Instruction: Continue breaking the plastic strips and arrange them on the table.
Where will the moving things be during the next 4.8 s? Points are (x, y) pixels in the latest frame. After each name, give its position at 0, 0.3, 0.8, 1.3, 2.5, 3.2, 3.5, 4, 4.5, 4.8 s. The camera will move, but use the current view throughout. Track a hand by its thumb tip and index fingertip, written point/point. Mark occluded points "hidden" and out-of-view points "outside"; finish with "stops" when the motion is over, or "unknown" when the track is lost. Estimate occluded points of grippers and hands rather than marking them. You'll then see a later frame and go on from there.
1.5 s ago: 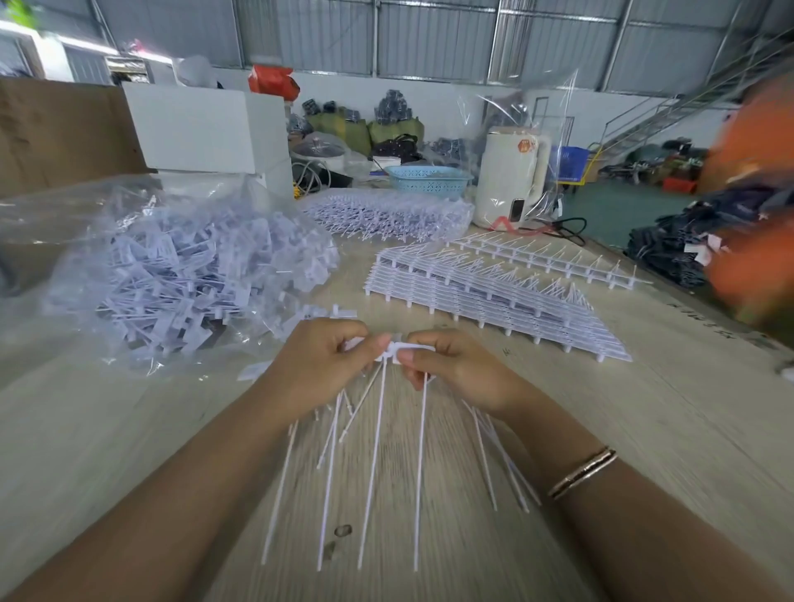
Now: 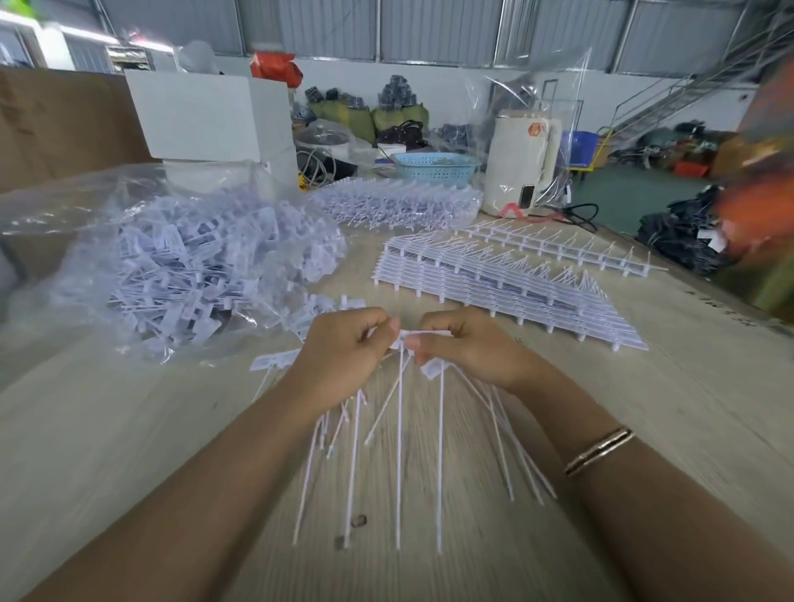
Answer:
short strip of white plastic tag ties: (397, 340) (397, 319) (396, 319) (390, 328) (384, 341) (403, 322) (401, 330) (387, 336) (379, 340) (385, 333)
left hand: (393, 313)/(375, 350) (401, 298)/(398, 332) (400, 300)/(389, 336) (394, 307)/(392, 345) (374, 331)/(391, 338) (393, 303)/(407, 311) (393, 305)/(406, 296) (405, 335)/(391, 346) (396, 346)/(389, 347) (401, 338)/(390, 340)
right hand: (400, 335)/(412, 356) (410, 312)/(400, 327) (410, 312)/(394, 291) (410, 318)/(399, 328) (463, 315)/(460, 306) (444, 309)/(422, 281) (402, 332)/(394, 302) (417, 331)/(415, 320) (414, 337)/(406, 343) (422, 321)/(425, 353)

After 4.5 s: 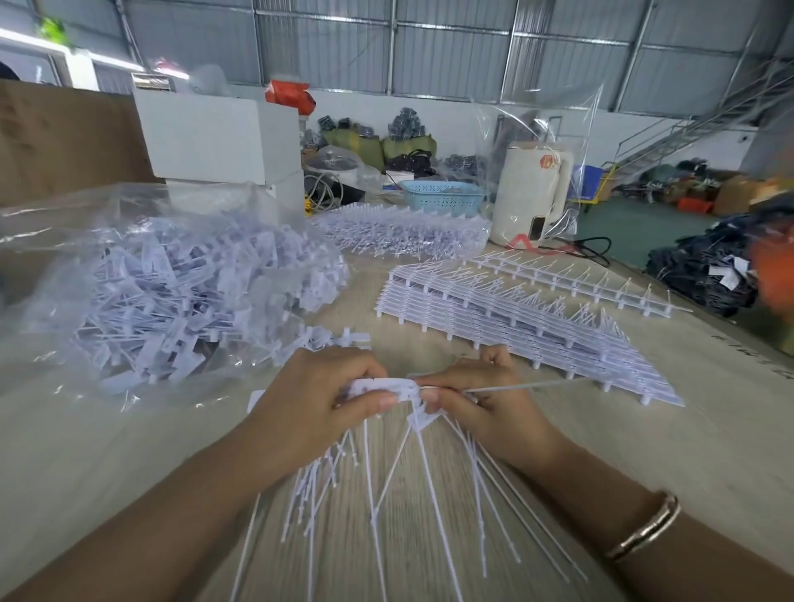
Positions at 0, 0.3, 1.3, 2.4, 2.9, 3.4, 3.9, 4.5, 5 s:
short strip of white plastic tag ties: (380, 389) (386, 382) (393, 387) (393, 379) (383, 376) (394, 400) (392, 386) stops
white plastic tag tie: hidden hidden hidden (472, 370) (488, 391) hidden hidden hidden hidden
white plastic tag tie: hidden hidden hidden hidden hidden hidden hidden (467, 378) (449, 360)
left hand: (399, 397)/(391, 397) (406, 390)/(393, 390) (393, 391)/(398, 363) (402, 384)/(393, 384) (368, 382)/(393, 363) (388, 397)/(402, 358) (390, 385)/(382, 394) (404, 388)/(390, 391) (392, 382)/(386, 407)
right hand: (419, 385)/(411, 392) (429, 368)/(432, 405) (441, 388)/(412, 345) (440, 359)/(441, 404) (453, 367)/(431, 343) (452, 388)/(412, 355) (431, 381)/(423, 362) (438, 372)/(433, 407) (455, 352)/(449, 389)

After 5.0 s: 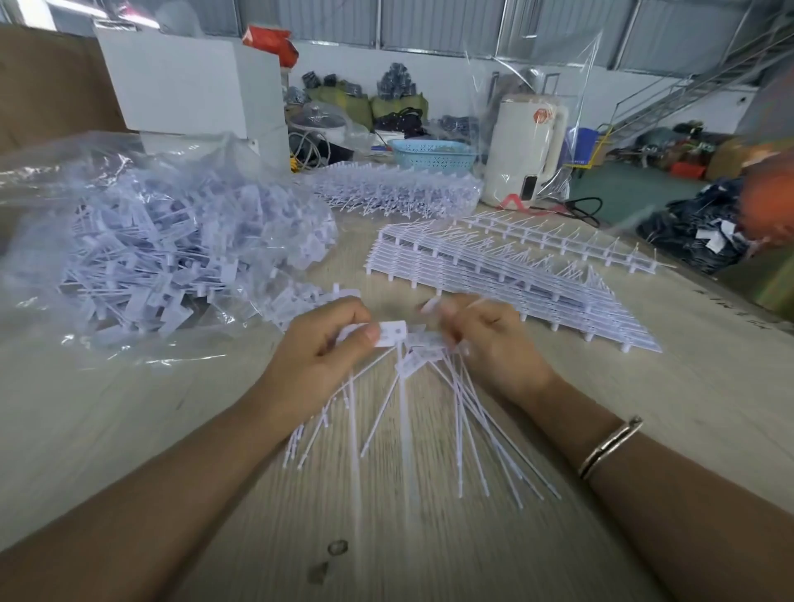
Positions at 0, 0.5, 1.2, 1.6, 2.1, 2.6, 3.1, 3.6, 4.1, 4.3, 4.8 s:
bunch of loose white tag ties: (450, 382) (450, 382) (450, 382) (450, 382) (450, 382) (450, 382) (450, 382) (440, 367) (427, 361) (422, 356) (394, 343)
white plastic tag tie: (437, 305) (427, 400) hidden hidden hidden hidden hidden hidden hidden hidden hidden
white plastic tag tie: hidden hidden (473, 351) (476, 329) (475, 326) (451, 303) (478, 339) hidden hidden hidden hidden
left hand: (380, 325)/(373, 349) (364, 327)/(379, 320) (389, 336)/(386, 335) (388, 333)/(387, 327) (392, 332)/(387, 332) (396, 330)/(384, 332) (374, 310)/(370, 282) (351, 337)/(364, 327) (361, 350)/(372, 355) (370, 359)/(384, 361) (326, 312)/(330, 308)
right hand: (442, 299)/(436, 333) (452, 323)/(417, 291) (412, 323)/(401, 319) (415, 319)/(395, 317) (415, 312)/(398, 303) (442, 293)/(435, 322) (439, 324)/(413, 284) (442, 359)/(512, 410) (372, 380)/(459, 400) (413, 361)/(461, 384) (408, 340)/(428, 352)

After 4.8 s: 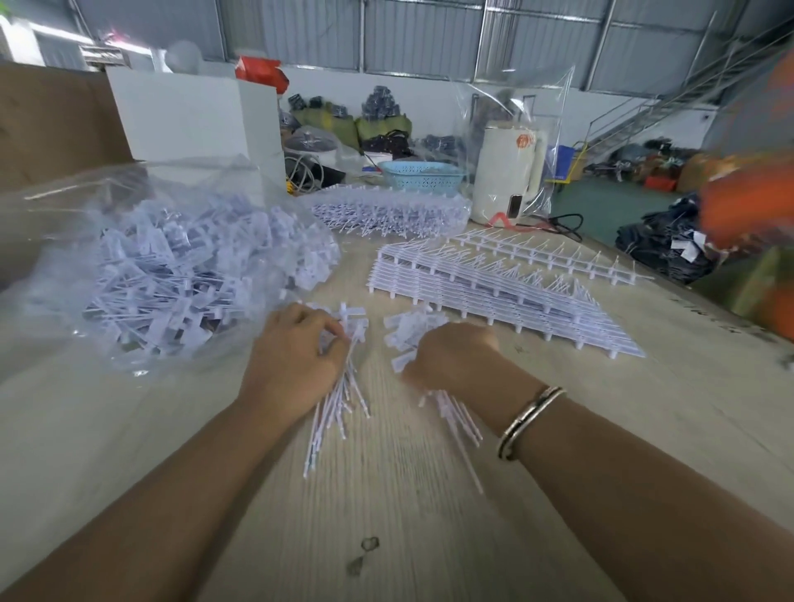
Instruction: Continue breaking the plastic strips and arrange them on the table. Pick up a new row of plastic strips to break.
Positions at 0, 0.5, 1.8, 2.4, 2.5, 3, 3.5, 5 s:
bunch of loose white tag ties: (412, 360) (354, 369) (362, 301) stops
long strip of white plastic tag ties: (490, 273) (490, 273) (486, 274) (484, 270) (487, 264) (486, 234) (483, 362) (394, 316)
left hand: (340, 332)/(343, 329) (348, 335)/(339, 313) (418, 373)/(430, 354) (437, 411)/(451, 406) (439, 410)/(453, 407) (445, 379)/(462, 376) (437, 256)/(446, 266) (341, 317)/(363, 313)
right hand: (415, 356)/(433, 366) (356, 328)/(366, 337) (484, 284)/(473, 284) (485, 261)/(486, 266) (487, 254)/(487, 258) (488, 230)/(478, 225) (454, 320)/(447, 278) (413, 328)/(392, 309)

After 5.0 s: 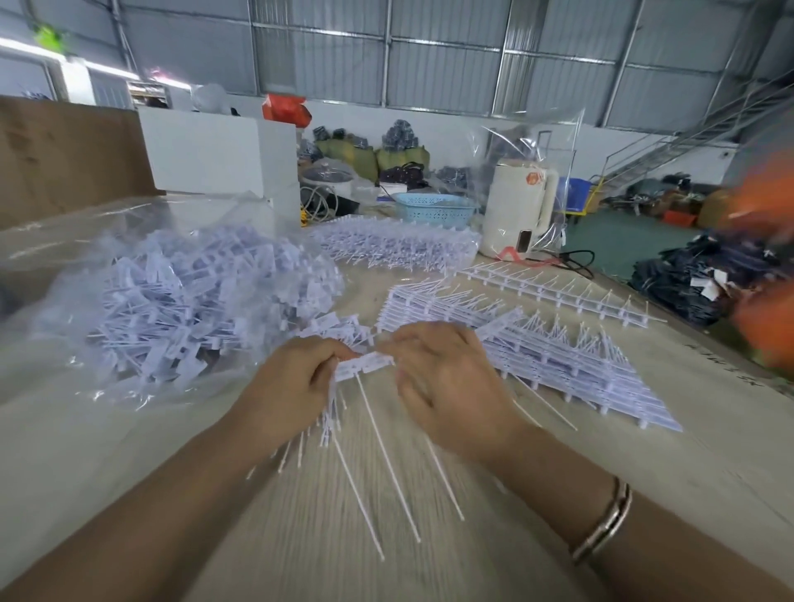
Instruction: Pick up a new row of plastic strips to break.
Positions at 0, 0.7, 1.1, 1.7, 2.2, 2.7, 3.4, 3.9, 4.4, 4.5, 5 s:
long strip of white plastic tag ties: (378, 360) (380, 341) (357, 319) (386, 313) (419, 356) (422, 320) (407, 300) (343, 397) (313, 407) (259, 420) (261, 430)
left hand: (331, 355)/(353, 351) (301, 337)/(323, 340) (239, 318)/(266, 321) (339, 380)/(357, 366) (329, 373)/(332, 340) (320, 358)/(333, 330) (299, 331)/(320, 304) (230, 353)/(238, 375) (402, 401)/(415, 390) (425, 378)/(430, 352) (424, 376)/(428, 383)
right hand: (400, 371)/(380, 350) (471, 352)/(453, 326) (471, 311)/(455, 295) (501, 293)/(477, 269) (530, 330)/(521, 314) (543, 288)/(537, 272) (527, 259)/(514, 260) (494, 364)/(468, 323) (467, 388)/(440, 338) (464, 388)/(437, 337) (437, 395)/(419, 362)

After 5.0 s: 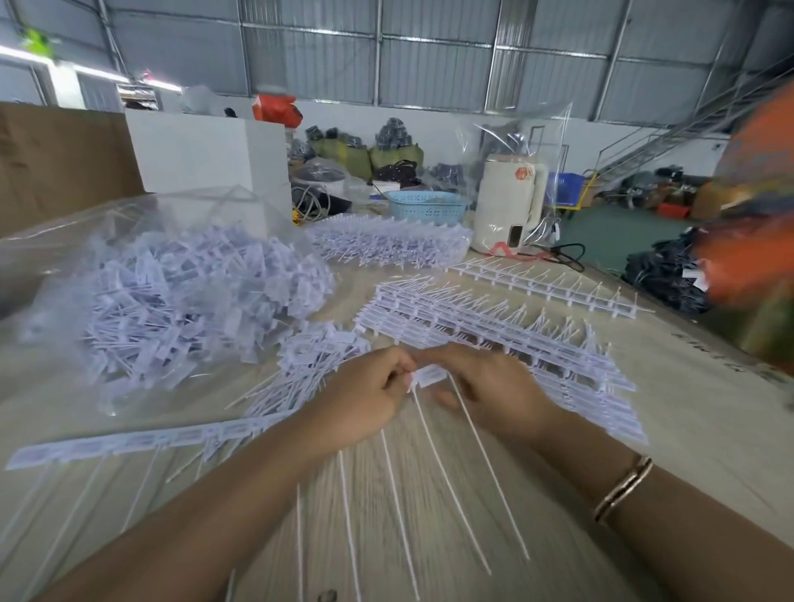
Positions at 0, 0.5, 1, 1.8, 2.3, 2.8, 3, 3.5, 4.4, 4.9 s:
long strip of white plastic tag ties: (254, 426) (233, 427) (224, 435) (241, 433) (244, 429) (232, 430) (236, 429) (250, 430) (250, 421) (267, 419)
white plastic tag tie: hidden (453, 396) (463, 442) (460, 479) stops
white plastic tag tie: hidden hidden hidden hidden (458, 363) (430, 465) stops
white plastic tag tie: hidden hidden hidden hidden hidden hidden hidden hidden (445, 433) (448, 477)
left hand: (413, 369)/(417, 376) (406, 406)/(389, 411) (376, 400)/(391, 406) (389, 391)/(390, 401) (396, 410)/(378, 425) (363, 399)/(385, 390) (376, 397)/(386, 365) (383, 395)/(371, 414) (383, 389)/(376, 392) (374, 386)/(390, 367)
right hand: (426, 388)/(409, 356) (415, 391)/(419, 414) (432, 394)/(401, 371) (424, 381)/(412, 369) (446, 355)/(450, 390) (461, 394)/(416, 376) (459, 390)/(415, 362) (432, 378)/(419, 363) (445, 385)/(419, 364) (416, 409)/(397, 374)

